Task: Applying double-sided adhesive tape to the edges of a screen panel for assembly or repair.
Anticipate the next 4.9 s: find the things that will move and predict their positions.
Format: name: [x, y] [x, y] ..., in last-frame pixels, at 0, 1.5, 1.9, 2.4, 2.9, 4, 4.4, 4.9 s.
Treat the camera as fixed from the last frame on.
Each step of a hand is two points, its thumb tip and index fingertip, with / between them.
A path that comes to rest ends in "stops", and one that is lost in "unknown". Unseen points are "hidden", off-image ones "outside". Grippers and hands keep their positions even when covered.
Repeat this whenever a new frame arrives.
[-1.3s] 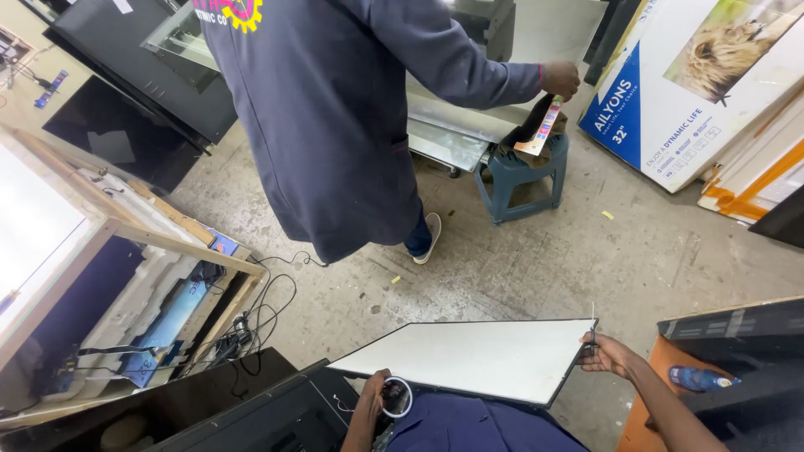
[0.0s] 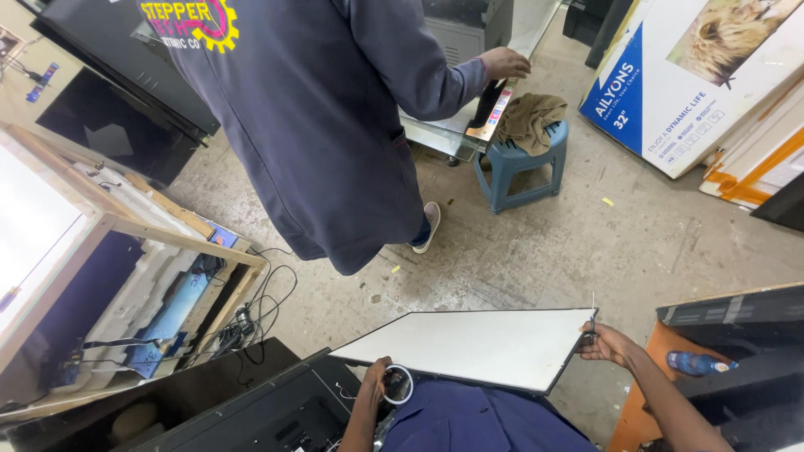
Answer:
white screen panel with black frame: [475, 347] [477, 352] [474, 350] [480, 347] [506, 319] outside outside outside
dark-handled scissors: [592, 326] [597, 318] [588, 321] [600, 329] [643, 312] outside outside outside
thin black tape roll with white core: [397, 384] [410, 398] [401, 388] [407, 382] [427, 350] [706, 242] outside outside
left hand: [392, 359]/[394, 363] [401, 373]/[399, 376] [394, 363]/[394, 370] [403, 361]/[405, 363] [425, 329]/[429, 333] [742, 220]/[707, 206] outside outside
right hand: [578, 328]/[573, 327] [582, 326]/[583, 330] [574, 328]/[574, 324] [583, 327]/[583, 334] [623, 314]/[622, 316] outside outside outside

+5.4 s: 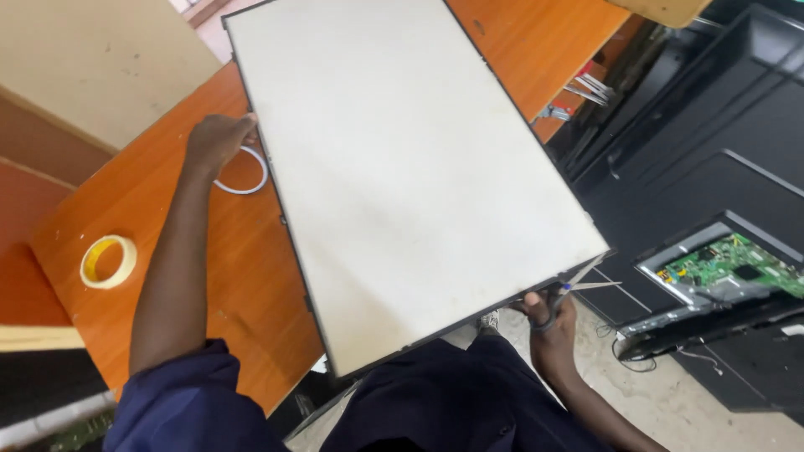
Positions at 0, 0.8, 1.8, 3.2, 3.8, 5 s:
white screen panel with black frame: [396, 176] [358, 166] [388, 215] stops
dark-handled scissors: [564, 289] [510, 333] [475, 179] [477, 172] [472, 161] [408, 230]
thin black tape roll with white core: [240, 169] [174, 392] hidden [366, 226] [346, 245] [341, 316]
left hand: [250, 114]/[255, 143] [178, 330]/[181, 325] [324, 294]/[319, 292] [397, 193]/[385, 177] [380, 211]/[370, 208] [324, 290]/[335, 287]
right hand: [528, 291]/[533, 300] [484, 357]/[470, 312] [476, 178]/[439, 157] [460, 180]/[435, 166] [456, 183]/[423, 167] [414, 217]/[418, 210]

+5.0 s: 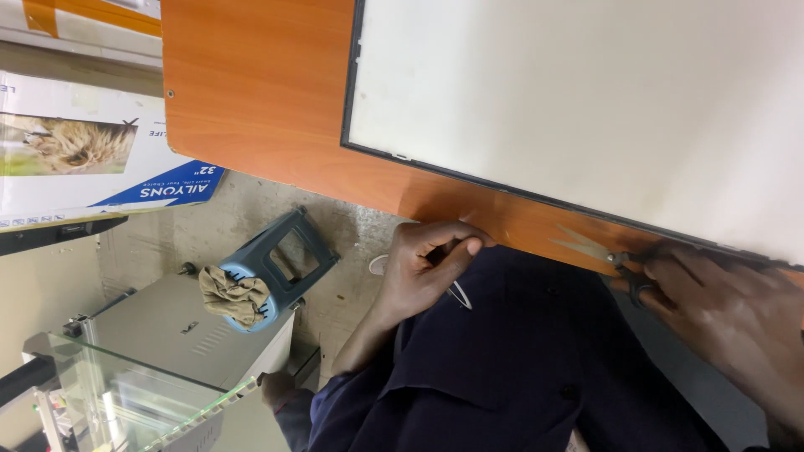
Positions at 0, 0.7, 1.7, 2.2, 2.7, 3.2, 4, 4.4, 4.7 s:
dark-handled scissors: [614, 259] [560, 244] [637, 231] stops
thin black tape roll with white core: [457, 293] [450, 294] [618, 322] hidden hidden hidden hidden [581, 244] [593, 244]
left hand: [480, 242]/[491, 244] [477, 239]/[492, 240] [643, 290]/[639, 284] [691, 275]/[741, 256] [701, 258]/[733, 251] [682, 257]/[713, 241] [691, 267]/[709, 244] [685, 263]/[719, 242] [695, 259]/[733, 247]
right hand: [645, 275]/[659, 276] [594, 272]/[600, 268] outside [785, 261]/[782, 281] [774, 266]/[776, 266] [746, 241]/[778, 245] [738, 233]/[765, 240] [757, 259]/[772, 257] [764, 251]/[758, 251]

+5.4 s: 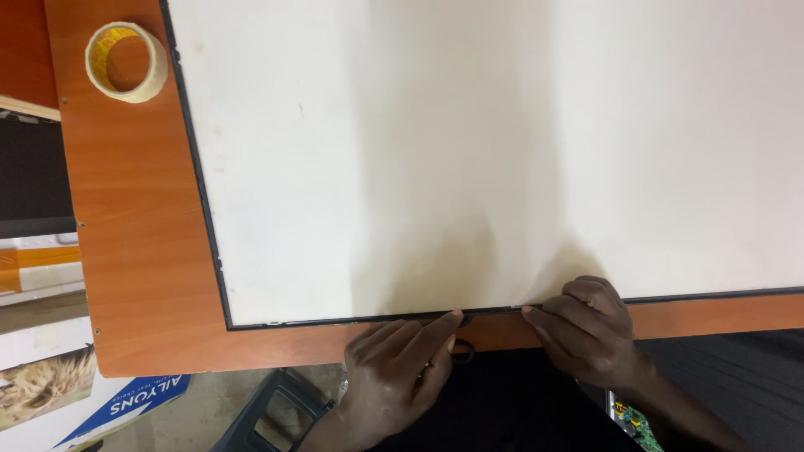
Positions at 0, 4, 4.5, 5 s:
thin black tape roll with white core: [344, 387] hidden hidden outside
right hand: [529, 312]/[531, 313] outside outside outside

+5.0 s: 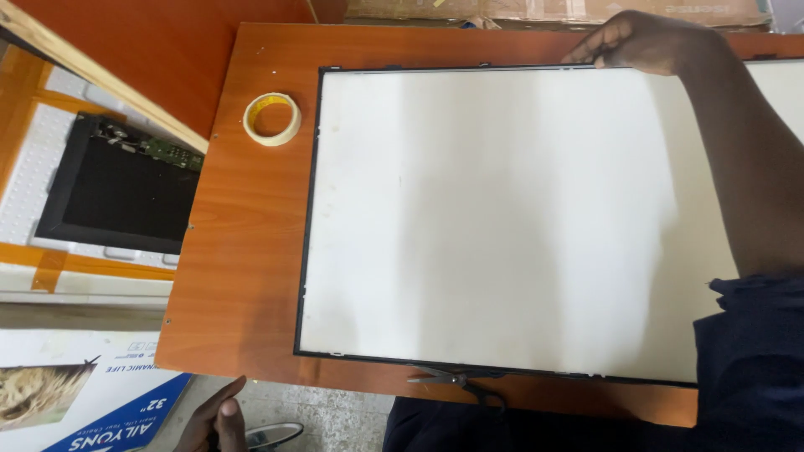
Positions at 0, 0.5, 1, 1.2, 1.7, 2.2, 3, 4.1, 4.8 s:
thin black tape roll with white core: [270, 437] [336, 432] [461, 371] [486, 398] outside [431, 428] [445, 434] [518, 429] [678, 407]
left hand: [234, 403]/[247, 386] [272, 404]/[300, 378] [409, 366]/[429, 345] [431, 409]/[462, 365] outside outside [410, 441]/[414, 432] [377, 398]/[377, 398] [277, 339]/[277, 338]
right hand: [598, 66]/[569, 63] [557, 140]/[531, 124] [493, 374]/[471, 374] [518, 384]/[491, 373] [494, 443]/[471, 387] outside [465, 442]/[467, 432] [533, 433]/[536, 415] [682, 397]/[681, 385]

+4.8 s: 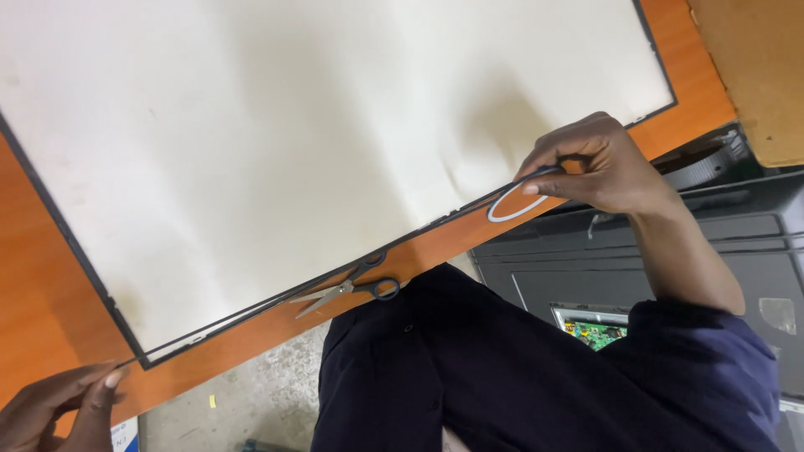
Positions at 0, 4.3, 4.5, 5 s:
thin black tape roll with white core: [520, 198] [684, 355] [537, 231] hidden
right hand: [522, 189]/[517, 179] [628, 318]/[639, 337] unknown

